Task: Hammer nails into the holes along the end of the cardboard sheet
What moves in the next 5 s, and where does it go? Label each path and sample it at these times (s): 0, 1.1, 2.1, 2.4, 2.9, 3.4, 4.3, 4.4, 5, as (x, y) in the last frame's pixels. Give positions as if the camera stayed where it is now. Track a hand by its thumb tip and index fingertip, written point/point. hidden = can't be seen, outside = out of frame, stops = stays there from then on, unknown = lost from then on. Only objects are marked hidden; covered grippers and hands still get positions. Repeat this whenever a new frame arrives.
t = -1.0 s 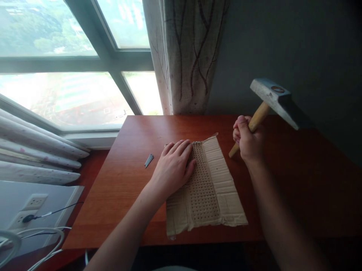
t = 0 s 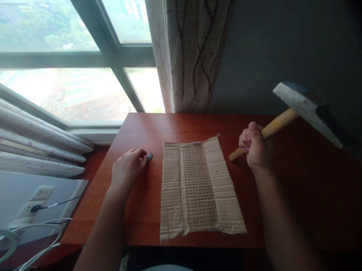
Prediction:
wooden-handled hammer: (283, 120) (283, 122) (286, 121) (284, 121) (282, 121) (282, 121) (209, 134) stops
steel nail: hidden (145, 159) (192, 139) stops
left hand: (149, 156)/(145, 159) (145, 155)/(144, 156) (189, 142)/(191, 143) stops
right hand: (254, 122)/(252, 141) (251, 125)/(251, 143) (253, 124)/(252, 143) (251, 124)/(251, 144) (251, 126)/(251, 144) (250, 124)/(250, 142) (221, 145)/(234, 156) stops

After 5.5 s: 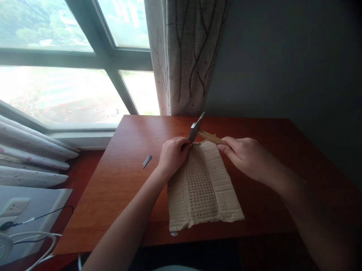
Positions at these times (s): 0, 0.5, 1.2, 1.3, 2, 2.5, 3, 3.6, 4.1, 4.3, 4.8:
wooden-handled hammer: (208, 136) (214, 134) (208, 135) (207, 137) (206, 138) (207, 136) (210, 137) (213, 139) (250, 115) (266, 110) (267, 122)
left hand: (189, 145)/(192, 145) (191, 156)/(194, 150) (192, 162)/(195, 154) (192, 162)/(194, 154) (192, 162)/(194, 154) (192, 162)/(194, 154) (191, 162)/(194, 154) (192, 162)/(194, 154) (191, 162)/(194, 154) (191, 162)/(194, 154) (172, 150)/(174, 142)
right hand: (219, 146)/(226, 154) (225, 145)/(232, 154) (217, 146)/(220, 153) (217, 147)/(221, 154) (215, 147)/(224, 156) (216, 146)/(223, 155) (220, 147)/(228, 156) (223, 149)/(228, 157) (237, 126)/(242, 134) (244, 115)/(241, 128) (245, 125)/(242, 137)

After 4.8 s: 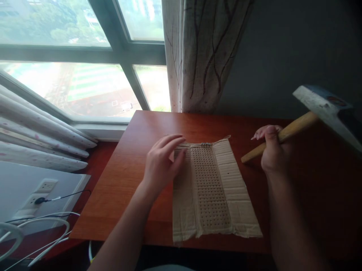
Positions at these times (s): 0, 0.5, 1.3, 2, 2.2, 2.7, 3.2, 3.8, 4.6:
wooden-handled hammer: (300, 125) (306, 127) (305, 128) (309, 128) (307, 128) (310, 131) (315, 131) (312, 132) (246, 135)
perforated cardboard sheet: (210, 188) (210, 188) (210, 188) (218, 187) (217, 187) (218, 187) (213, 188) (218, 192) (219, 192)
steel nail: hidden hidden (157, 156) (189, 133) (194, 137) (212, 136) (213, 136) (204, 137) (203, 137)
left hand: (182, 150)/(184, 141) (158, 154)/(154, 157) (157, 154)/(154, 158) (186, 138)/(184, 135) (190, 140)/(188, 139) (208, 140)/(207, 140) (208, 139)/(208, 141) (201, 142)/(201, 144) (202, 142)/(201, 144)
right hand: (269, 127)/(263, 141) (275, 127)/(270, 144) (272, 128)/(267, 146) (275, 128)/(270, 146) (275, 129)/(269, 147) (272, 132)/(264, 151) (274, 131)/(267, 151) (271, 131)/(264, 151) (231, 144)/(233, 150)

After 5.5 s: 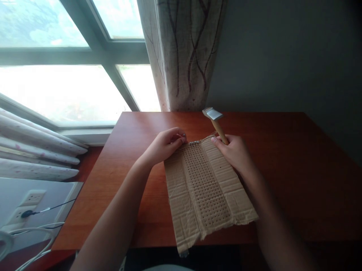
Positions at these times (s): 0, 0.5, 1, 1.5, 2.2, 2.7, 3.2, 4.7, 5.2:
wooden-handled hammer: (218, 128) (217, 127) (219, 129) (220, 128) (217, 129) (217, 128) (218, 130) (216, 135) (211, 131)
steel nail: (183, 135) (183, 136) (183, 135) (188, 139) (188, 140) (190, 142) stops
left hand: (186, 140)/(185, 142) (186, 140)/(186, 142) (185, 138)/(186, 139) (189, 142)/(191, 143) (189, 142)/(190, 143) (188, 144)/(190, 145) (188, 144)/(191, 145) (192, 167)/(194, 157) (192, 169)/(195, 159)
right hand: (213, 139)/(215, 145) (213, 138)/(215, 144) (214, 141)/(217, 144) (216, 137)/(220, 148) (215, 139)/(219, 148) (215, 138)/(219, 145) (224, 142)/(234, 152) (223, 147)/(238, 158) (218, 144)/(232, 155)

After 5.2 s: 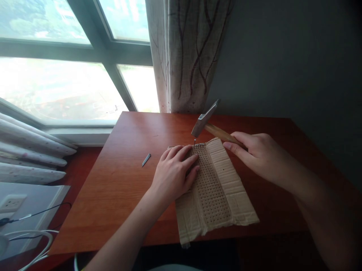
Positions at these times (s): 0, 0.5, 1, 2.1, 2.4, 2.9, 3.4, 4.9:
wooden-handled hammer: (217, 132) (213, 139) (210, 140) (268, 124) (263, 125) (260, 119) (262, 120) (263, 123)
steel nail: (145, 159) (145, 159) (145, 159) (145, 159) (145, 159) (145, 159) (147, 156) (147, 151)
left hand: (198, 168)/(199, 158) (198, 167)/(199, 158) (198, 167)/(199, 158) (196, 167)/(198, 157) (196, 166)/(198, 155) (147, 153)/(144, 152) (150, 158)/(146, 160) (149, 152)/(147, 153)
right hand: (224, 145)/(236, 154) (222, 148)/(230, 156) (220, 149)/(226, 157) (244, 124)/(242, 138) (240, 126)/(238, 141) (237, 124)/(243, 139) (240, 124)/(244, 140) (239, 126)/(243, 143)

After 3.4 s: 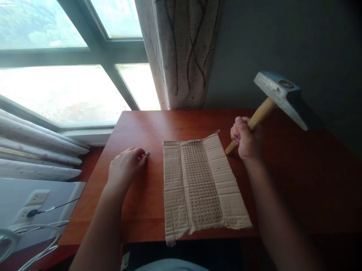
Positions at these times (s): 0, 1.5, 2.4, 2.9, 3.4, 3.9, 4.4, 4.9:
wooden-handled hammer: (262, 111) (264, 115) (274, 115) (273, 117) (275, 117) (274, 118) (270, 119) (217, 123)
steel nail: (145, 154) (144, 149) (186, 136) (185, 137) (186, 137) stops
left hand: (147, 156)/(145, 158) (146, 151)/(145, 151) (187, 138)/(187, 138) (186, 139)/(185, 140) (186, 140)/(186, 140) (186, 140)/(187, 140) stops
right hand: (237, 117)/(243, 135) (236, 120)/(242, 138) (242, 120)/(247, 138) (241, 121)/(246, 138) (241, 121)/(247, 139) (241, 121)/(246, 139) (238, 122)/(244, 140) (221, 137)/(231, 143)

